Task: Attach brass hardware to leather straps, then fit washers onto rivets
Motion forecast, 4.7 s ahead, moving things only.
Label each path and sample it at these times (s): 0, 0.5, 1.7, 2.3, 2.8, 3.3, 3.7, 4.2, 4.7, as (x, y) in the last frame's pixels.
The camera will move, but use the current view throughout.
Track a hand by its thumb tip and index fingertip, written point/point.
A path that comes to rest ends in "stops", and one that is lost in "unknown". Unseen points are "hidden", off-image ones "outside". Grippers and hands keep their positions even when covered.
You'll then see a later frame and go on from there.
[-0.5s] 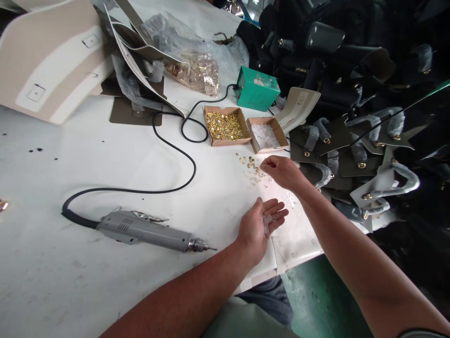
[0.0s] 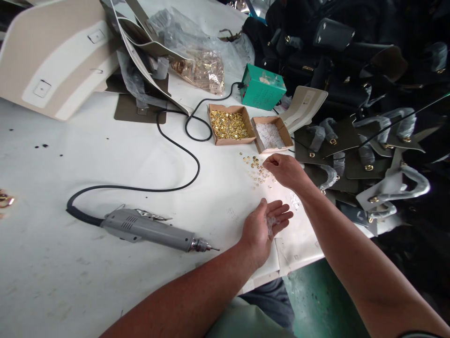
right hand: (265, 165)/(267, 170) (264, 165)/(266, 171) (262, 164)/(265, 171) (280, 187)/(279, 188) (285, 195)/(283, 199) (267, 169)/(267, 171) (263, 170)/(261, 172) stops

